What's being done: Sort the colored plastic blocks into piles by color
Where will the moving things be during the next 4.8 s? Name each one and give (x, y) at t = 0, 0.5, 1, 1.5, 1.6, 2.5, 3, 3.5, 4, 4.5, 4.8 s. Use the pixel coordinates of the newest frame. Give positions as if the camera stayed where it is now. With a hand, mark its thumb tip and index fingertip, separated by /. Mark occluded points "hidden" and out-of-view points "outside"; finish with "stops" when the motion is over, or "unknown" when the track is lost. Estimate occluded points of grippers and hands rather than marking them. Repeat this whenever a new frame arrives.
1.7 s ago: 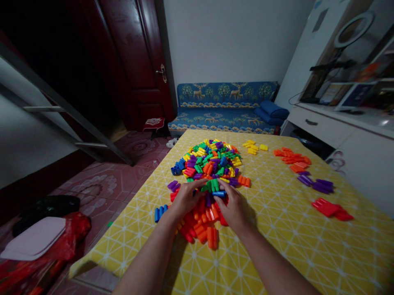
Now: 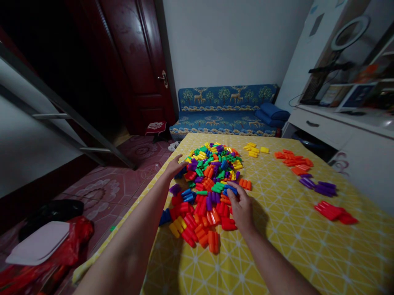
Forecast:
green plastic blocks: hidden hidden hidden hidden hidden (224, 185) (224, 187) (267, 174) (259, 166) (256, 163) (256, 162)
left hand: (187, 163)/(183, 156) (200, 168)/(198, 170) unknown
right hand: (229, 189)/(227, 183) (230, 188)/(226, 185) (237, 186)/(231, 184) (240, 185)/(232, 184) (240, 185)/(233, 184) (222, 193)/(225, 178) (222, 195)/(224, 185) (266, 177)/(268, 172) (259, 170)/(260, 163) (254, 166)/(258, 156) (248, 167)/(249, 158)

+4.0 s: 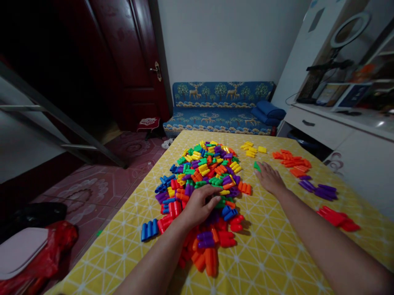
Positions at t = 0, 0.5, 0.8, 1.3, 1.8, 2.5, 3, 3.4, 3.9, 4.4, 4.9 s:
green plastic block: hidden hidden hidden hidden hidden (225, 176) (259, 176) (260, 170) stops
green plastic block: hidden hidden hidden hidden hidden (217, 201) (217, 201) (217, 201) (217, 201) (219, 202) (258, 186)
left hand: (221, 197)/(225, 190) (222, 196)/(225, 193) (222, 197)/(226, 194) (221, 198)/(226, 195) (221, 195)/(225, 194) (203, 191)/(209, 180) (204, 190)/(209, 182) (203, 189)/(209, 183) (204, 186)/(208, 180) (207, 185)/(210, 184) (206, 184)/(209, 184)
right hand: (257, 170)/(257, 163) (252, 167)/(256, 156) (246, 167)/(247, 158) (243, 164)/(245, 157) (241, 172)/(239, 164) (226, 177)/(223, 174) (255, 175)/(269, 167) (254, 168)/(269, 161) (248, 183)/(248, 176) (217, 207)/(213, 197) (257, 180)/(259, 182)

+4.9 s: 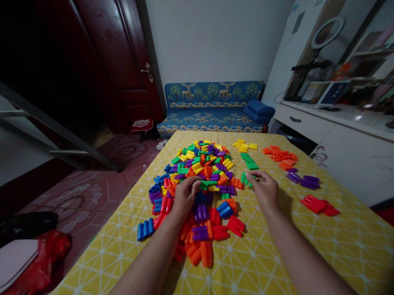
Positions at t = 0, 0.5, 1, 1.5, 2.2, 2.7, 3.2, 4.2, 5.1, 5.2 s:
green plastic block: (246, 179) (257, 160) stops
left hand: (199, 182)/(202, 181) (200, 182)/(203, 182) (201, 184)/(204, 178) (203, 185)/(204, 180) (204, 185)/(206, 181) (209, 191)/(212, 187) (226, 291)/(231, 239) (169, 247)/(157, 212) (190, 173)/(192, 169) (191, 175)/(194, 173)
right hand: (247, 175)/(250, 177) (266, 168)/(265, 163) (255, 166)/(265, 159) (240, 174)/(238, 168) unknown

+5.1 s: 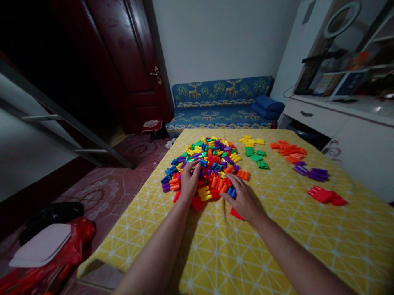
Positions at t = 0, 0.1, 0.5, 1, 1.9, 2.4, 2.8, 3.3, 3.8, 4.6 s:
orange plastic block: hidden hidden hidden hidden (216, 191) (218, 192) (241, 178) (287, 149) hidden hidden
orange plastic block: hidden hidden hidden hidden hidden hidden hidden (230, 169) (230, 170) (284, 153)
left hand: (199, 165)/(201, 162) (199, 166)/(202, 165) (198, 165)/(203, 167) (198, 165)/(202, 167) (210, 172)/(212, 175) stops
right hand: (223, 192)/(226, 174) (223, 192)/(225, 174) (223, 191)/(224, 176) (223, 192)/(223, 177) (224, 189)/(219, 184) (220, 197)/(214, 188) (237, 180)/(240, 170) (275, 152)/(285, 146) (237, 177)/(227, 168) (273, 157)/(277, 151)

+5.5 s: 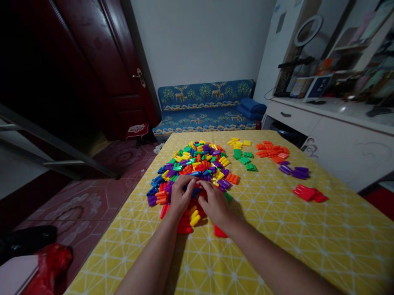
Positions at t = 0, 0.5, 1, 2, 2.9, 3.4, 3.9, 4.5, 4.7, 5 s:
blue plastic block: hidden hidden hidden (209, 180) (253, 180) (262, 189) stops
blue plastic block: hidden hidden hidden hidden (206, 185) (212, 187) (252, 181) (249, 185) (246, 183) (247, 187)
left hand: (196, 180)/(199, 181) (189, 179)/(194, 172) (192, 187)/(199, 173) (189, 176)/(191, 177) (207, 189)/(210, 182) (209, 191)/(209, 180) (207, 189)/(210, 188) stops
right hand: (202, 195)/(196, 185) (200, 193)/(195, 184) (209, 184)/(204, 168) (210, 181)/(209, 175) (253, 174)/(253, 175) (218, 192)/(214, 177) (253, 176)/(252, 175) (223, 186)/(216, 181) (240, 180)/(237, 175) (248, 183)/(242, 182)

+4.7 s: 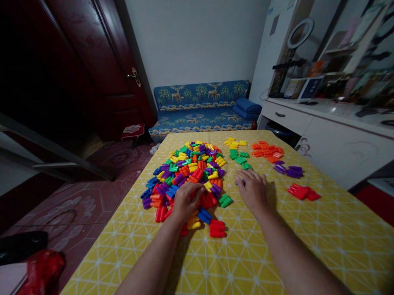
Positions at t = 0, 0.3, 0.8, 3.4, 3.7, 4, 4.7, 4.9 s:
red plastic block: (209, 200) (209, 200) (208, 199) hidden (315, 208) stops
left hand: (202, 189)/(205, 189) (202, 189)/(205, 189) (203, 190)/(205, 186) (204, 193)/(207, 185) (204, 193)/(207, 185) (203, 196)/(207, 183) (200, 189)/(203, 183) (201, 188)/(202, 179)
right hand: (235, 180)/(233, 175) (243, 183)/(237, 182) (208, 203)/(206, 188) unknown

